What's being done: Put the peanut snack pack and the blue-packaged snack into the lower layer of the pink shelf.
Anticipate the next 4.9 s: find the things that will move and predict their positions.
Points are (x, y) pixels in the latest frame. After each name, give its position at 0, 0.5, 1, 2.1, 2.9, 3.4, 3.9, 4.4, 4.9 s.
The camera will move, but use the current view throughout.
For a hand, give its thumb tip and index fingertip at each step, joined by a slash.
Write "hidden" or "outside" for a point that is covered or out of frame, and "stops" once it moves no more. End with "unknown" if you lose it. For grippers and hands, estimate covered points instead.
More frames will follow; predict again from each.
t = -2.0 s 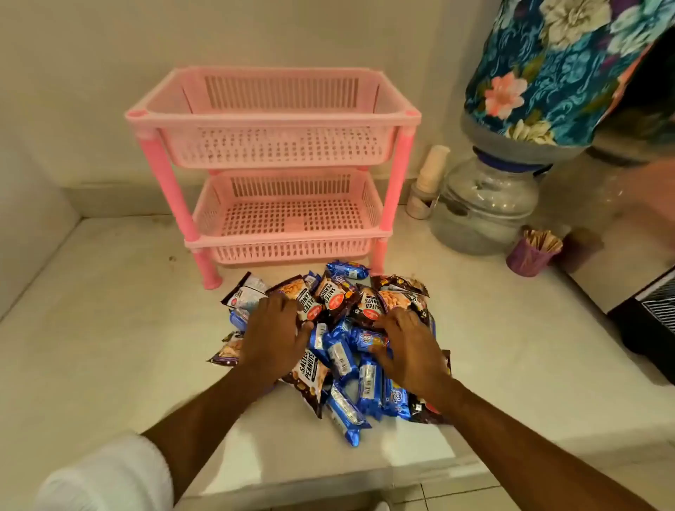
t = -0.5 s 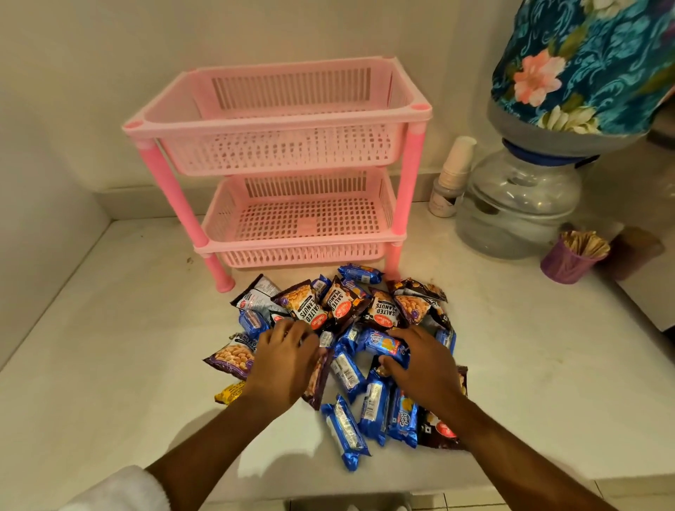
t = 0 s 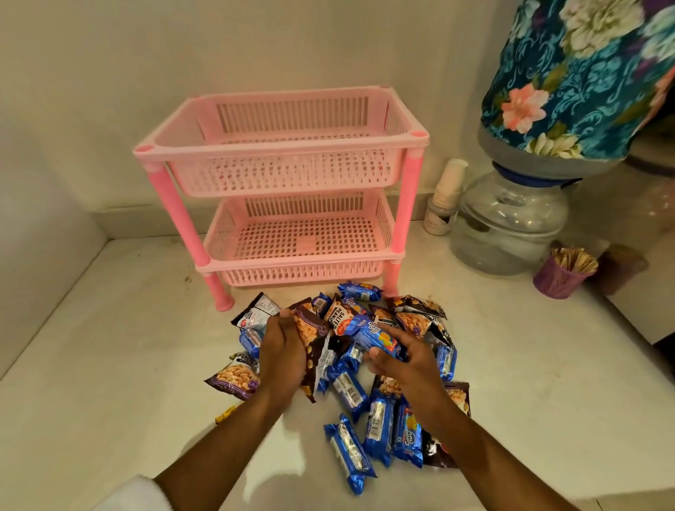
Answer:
salted peanuts packet: (311, 342) (320, 329) (302, 310) (259, 240) (255, 228) (260, 233) (250, 229) (250, 223) (251, 230)
blue biscuit packet: (373, 336) (362, 314) (357, 316) (294, 242) (282, 231) (275, 237) (277, 226) stops
left hand: (286, 310)/(300, 326) (331, 335)/(329, 315) (302, 336)/(287, 311) (258, 252)/(269, 231) (258, 236)/(258, 221) (259, 242)/(256, 213) (259, 243)/(259, 215) (268, 235)/(273, 219) (256, 268)/(264, 253)
right hand: (368, 353)/(378, 325) (356, 332)/(363, 309) (361, 313)/(359, 303) (296, 242)/(310, 218) (278, 228)/(297, 230) (276, 241)/(290, 232) (280, 231)/(285, 220) (281, 233)/(289, 220) (308, 255)/(303, 249)

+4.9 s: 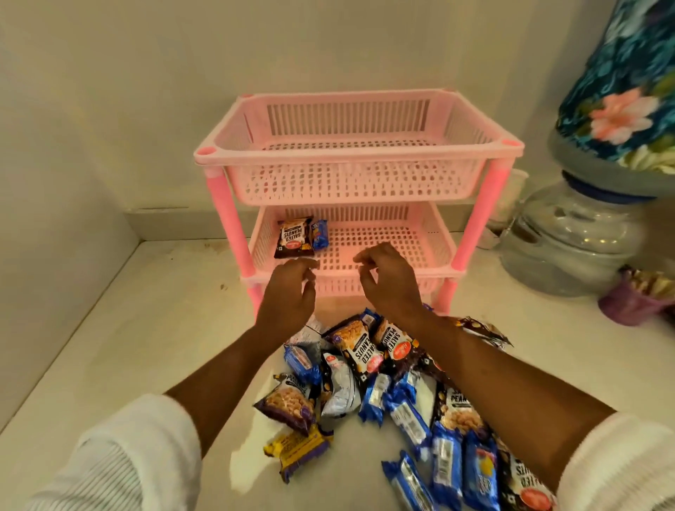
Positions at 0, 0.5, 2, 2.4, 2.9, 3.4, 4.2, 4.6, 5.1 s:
salted peanuts packet: (356, 345) (356, 345) (317, 300) (347, 285) (346, 237) (349, 237) (350, 236) (344, 228) (343, 235)
blue biscuit packet: (376, 396) (376, 396) (380, 331) (380, 291) (369, 229) (372, 241) (367, 231) stops
left hand: (309, 281)/(317, 266) (365, 348)/(339, 343) (311, 297)/(309, 285) (341, 284)/(333, 268) (339, 227)/(323, 205) (343, 235)/(341, 217) (338, 249)/(347, 220) (348, 248)/(354, 227) (357, 325)/(368, 317)
right hand: (365, 269)/(359, 262) (380, 377)/(381, 364) (388, 327)/(390, 317) (383, 294)/(379, 290) (367, 226)/(369, 234) (373, 237)/(380, 250) (370, 236)/(381, 236) (379, 237)/(387, 238) (411, 318)/(406, 313)

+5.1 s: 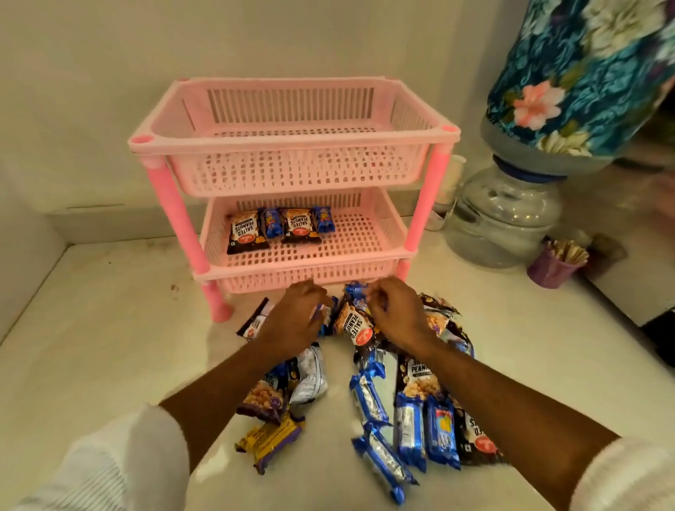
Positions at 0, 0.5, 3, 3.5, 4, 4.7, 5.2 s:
salted peanuts packet: (355, 325) (356, 325) hidden (351, 220) stops
blue biscuit packet: (368, 306) (368, 304) hidden hidden (369, 221) (381, 250) (380, 239)
left hand: (321, 312)/(330, 303) (357, 322)/(338, 324) unknown
right hand: (371, 299)/(366, 295) (370, 310)/(375, 313) unknown

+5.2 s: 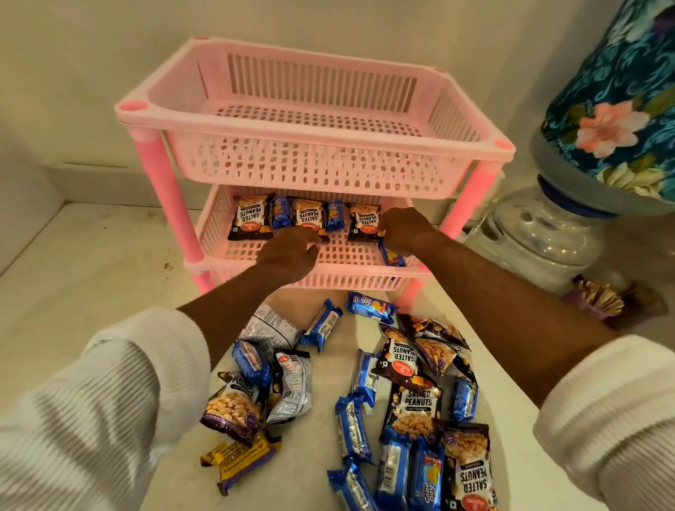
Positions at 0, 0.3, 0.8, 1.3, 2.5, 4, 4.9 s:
salted peanuts packet: (401, 358) (401, 358) (401, 358) (398, 348) (357, 247) (362, 252) (370, 252)
blue biscuit packet: (365, 377) (365, 377) (365, 377) (364, 358) (324, 238) (340, 249) (341, 251)
left hand: (317, 245)/(320, 239) (320, 285)/(332, 282) (381, 379)/(376, 344) (374, 371)/(369, 350) (337, 226)/(319, 212) (329, 247)/(337, 231) (337, 338)/(326, 315)
right hand: (392, 240)/(386, 229) (394, 269)/(388, 268) (389, 388)/(401, 349) (414, 380)/(406, 352) (373, 248)/(356, 240) (375, 257)/(373, 262) (425, 348)/(448, 321)

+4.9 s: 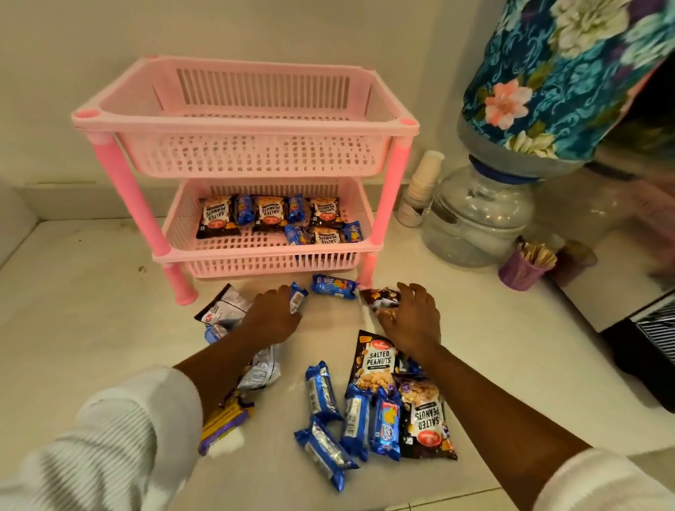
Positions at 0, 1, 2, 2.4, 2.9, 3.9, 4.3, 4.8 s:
blue biscuit packet: (296, 298) (314, 306) (232, 229) (219, 224) (232, 239) (236, 242) stops
salted peanuts packet: (382, 300) (362, 300) (271, 248) (271, 220) (265, 241) stops
left hand: (300, 313)/(289, 294) (309, 298)/(316, 304) (261, 233)/(250, 229) (219, 211)/(216, 218) (227, 226)/(230, 231) (223, 238)/(221, 236) (222, 233)/(220, 236) (222, 296)/(228, 286)
right hand: (381, 314)/(400, 288) (387, 292)/(378, 283) (267, 238)/(268, 238) (270, 210)/(283, 205) (266, 238)/(275, 235) (269, 238)/(283, 227) (273, 228)/(280, 220) (268, 296)/(269, 290)

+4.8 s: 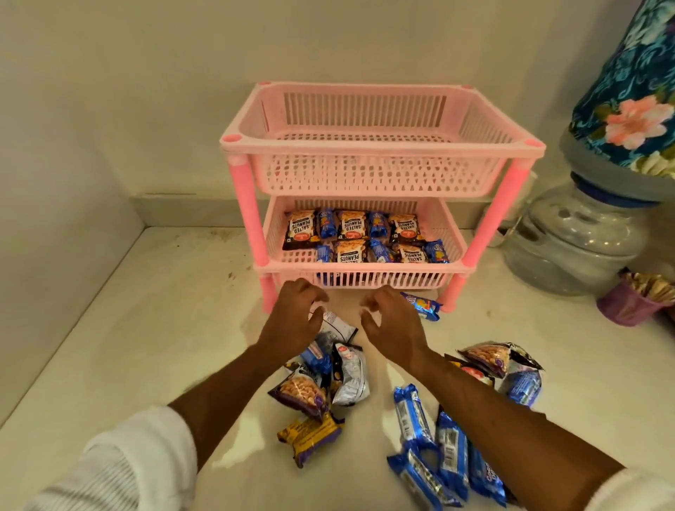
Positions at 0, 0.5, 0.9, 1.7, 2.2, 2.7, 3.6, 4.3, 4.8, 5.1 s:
blue biscuit packet: (315, 356) (309, 352) (320, 329) (450, 327) (450, 315) (359, 243) (318, 261) (315, 255) stops
blue biscuit packet: (422, 306) (422, 306) (422, 306) (414, 296) (420, 315) (313, 236) (297, 264) (295, 259) stops
left hand: (320, 309)/(326, 299) (301, 353)/(294, 346) (297, 325)/(298, 321) (417, 321)/(433, 294) (424, 331)/(421, 308) (327, 236)/(311, 215) (299, 244)/(296, 240) (302, 260)/(311, 254) (309, 311)/(284, 311) (330, 317)/(318, 321)
right hand: (363, 313)/(364, 306) (303, 354)/(323, 350) (317, 344)/(329, 321) (458, 326)/(442, 327) (445, 318)/(443, 310) (351, 240)/(357, 238) (306, 246)/(313, 246) (329, 240)/(330, 243) (328, 354)/(362, 340) (331, 372)/(365, 347)

